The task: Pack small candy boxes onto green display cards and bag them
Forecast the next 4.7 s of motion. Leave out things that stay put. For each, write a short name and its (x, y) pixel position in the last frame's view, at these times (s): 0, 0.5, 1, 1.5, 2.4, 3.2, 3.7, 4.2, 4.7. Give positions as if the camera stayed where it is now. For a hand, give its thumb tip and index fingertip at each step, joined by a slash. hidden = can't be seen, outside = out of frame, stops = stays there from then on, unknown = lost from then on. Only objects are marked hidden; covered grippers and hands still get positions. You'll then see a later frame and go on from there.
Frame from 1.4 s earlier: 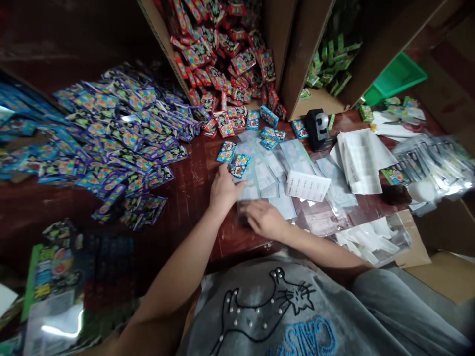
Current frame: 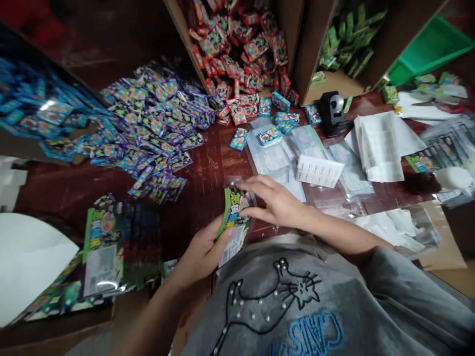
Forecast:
green display card in clear bag: (235, 220) (248, 220) (238, 191) (230, 199) stops
blue candy box: (239, 139) (239, 139) (239, 139) (239, 139) (255, 153) (249, 150) (264, 127) (264, 127) (243, 163)
red candy box: hidden hidden hidden hidden hidden hidden hidden (270, 150) (270, 170)
left hand: (234, 228)/(239, 214) (256, 220)/(258, 205) (238, 184)/(234, 182) (229, 210)/(231, 207) (227, 170)/(225, 161) (243, 183)/(238, 139) (244, 111)/(237, 88) (271, 151)/(278, 131) (237, 183)/(242, 159)
right hand: (238, 218)/(234, 190) (264, 203)/(274, 204) (240, 181)/(249, 187) (242, 211)/(245, 211) (259, 171)/(245, 135) (246, 173)/(239, 139) (345, 74)/(353, 60) unknown

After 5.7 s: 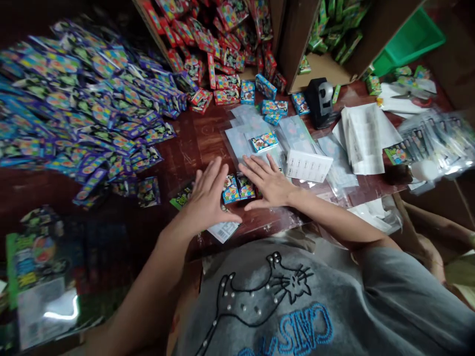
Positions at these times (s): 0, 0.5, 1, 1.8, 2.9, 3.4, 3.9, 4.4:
green display card in clear bag: (214, 222) (205, 221) (224, 219) (219, 217) (226, 218) (238, 215) (230, 214) (234, 219)
blue candy box: (231, 189) (231, 190) (259, 213) (265, 216) hidden hidden hidden hidden
purple candy packet: (246, 186) hidden hidden (279, 212) (267, 209) hidden hidden hidden
green candy box: (272, 176) (284, 178) (284, 178) (284, 178) (284, 178) (284, 178) (284, 178) (288, 190)
left hand: (235, 217)/(229, 169) (225, 235)/(243, 211) (242, 226)/(235, 199) (239, 225)/(230, 194) (240, 225)/(234, 197) (247, 224)/(244, 195) (285, 220)/(295, 177) (277, 219)/(277, 187)
right hand: (244, 211)/(237, 168) (235, 202)/(228, 176) (254, 233)/(247, 203) (268, 232)/(256, 211) (267, 222)/(256, 198) (263, 223)/(254, 190) (284, 220)/(285, 183) (291, 197)/(278, 170)

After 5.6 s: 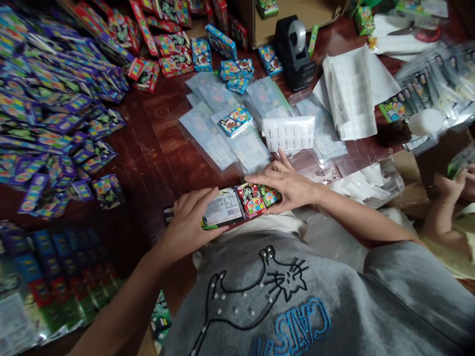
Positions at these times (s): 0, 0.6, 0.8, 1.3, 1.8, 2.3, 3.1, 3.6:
green display card in clear bag: (210, 211) (203, 202) (209, 209) (215, 203) (226, 198) (224, 204) (221, 198) (213, 199)
red candy box: (252, 200) (250, 194) (251, 196) (243, 192) hidden hidden hidden hidden
green candy box: (269, 195) (268, 191) (271, 188) (270, 186) (259, 186) (263, 174) (253, 172) (250, 182)
left hand: (226, 223)/(219, 189) (221, 210)/(206, 178) (224, 220)/(218, 185) (231, 216)/(223, 184) (237, 205)/(232, 176) (238, 194)/(228, 163) (217, 179)/(203, 158) (206, 179)/(189, 164)
right hand: (264, 216)/(244, 179) (260, 208)/(243, 172) (263, 212)/(242, 173) (265, 204)/(249, 167) (263, 192)/(237, 167) (262, 188)/(245, 163) (254, 176)/(260, 163) (258, 187)/(259, 174)

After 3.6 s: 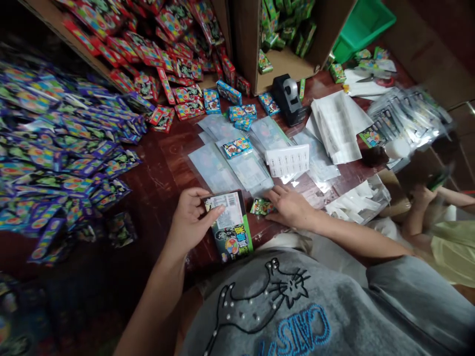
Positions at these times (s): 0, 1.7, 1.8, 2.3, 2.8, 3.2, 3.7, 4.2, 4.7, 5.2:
green display card in clear bag: (229, 226) (241, 221) (242, 221) (242, 222) (244, 222) (242, 214) (242, 214) (242, 214) (242, 214) (236, 217)
white sticker sheet: (287, 160) (287, 160) (287, 160) (287, 160) (287, 160) (283, 161) (286, 161) (280, 163) stops
left hand: (224, 209)/(207, 196) (222, 195)/(223, 191) (222, 192)/(217, 185) (230, 188)/(227, 190) (235, 194)/(232, 193) (270, 168)/(267, 151) (280, 148)/(271, 146) (271, 144)/(263, 149) (226, 168)/(226, 168) (221, 186)/(218, 186)
right hand: (268, 211)/(267, 198) (247, 194)/(244, 188) (249, 192)/(244, 188) (241, 188)/(244, 186) (254, 192)/(250, 191) (295, 158)/(293, 147) (305, 149)/(303, 152) (308, 136)/(296, 146) (313, 137)/(313, 140) (235, 180)/(225, 142)

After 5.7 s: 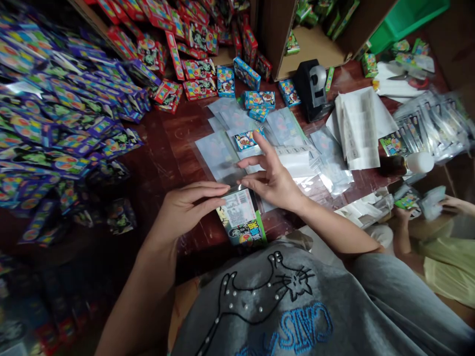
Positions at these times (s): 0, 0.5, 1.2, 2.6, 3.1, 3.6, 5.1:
green display card in clear bag: (242, 220) (244, 219) (241, 218) (245, 220) (227, 215) (252, 196) (260, 233)
left hand: (227, 200)/(227, 193) (230, 196)/(232, 190) (228, 189)/(226, 188) (231, 199)/(232, 194) (208, 186)/(205, 177) (214, 196)/(204, 189) (247, 215)/(242, 211)
right hand: (241, 179)/(253, 131) (251, 174)/(250, 119) (244, 183)/(258, 126) (245, 192)/(223, 162) (277, 198)/(301, 151) unknown

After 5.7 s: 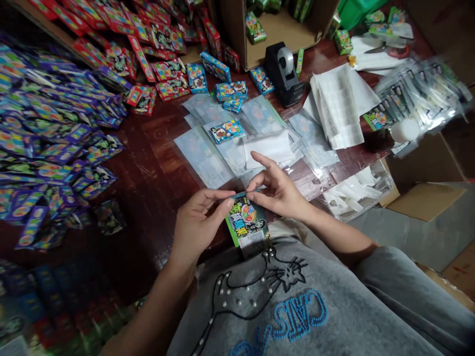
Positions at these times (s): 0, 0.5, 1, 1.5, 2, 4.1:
green display card in clear bag: (247, 223) (250, 223) (249, 224) (249, 227) (252, 226) (39, 337)
stack of bagged candy cards: (56, 302) (56, 302) (56, 302) (56, 302) (56, 302) (104, 315)
left hand: (234, 200)/(230, 198) (235, 203)/(234, 200) (237, 203)/(239, 202) (235, 216)/(238, 212) (242, 206)/(241, 205) (163, 317)/outside
right hand: (249, 196)/(251, 151) (248, 199)/(251, 156) (253, 199)/(243, 153) (263, 213)/(256, 173) (263, 203)/(253, 178) (12, 307)/(67, 288)

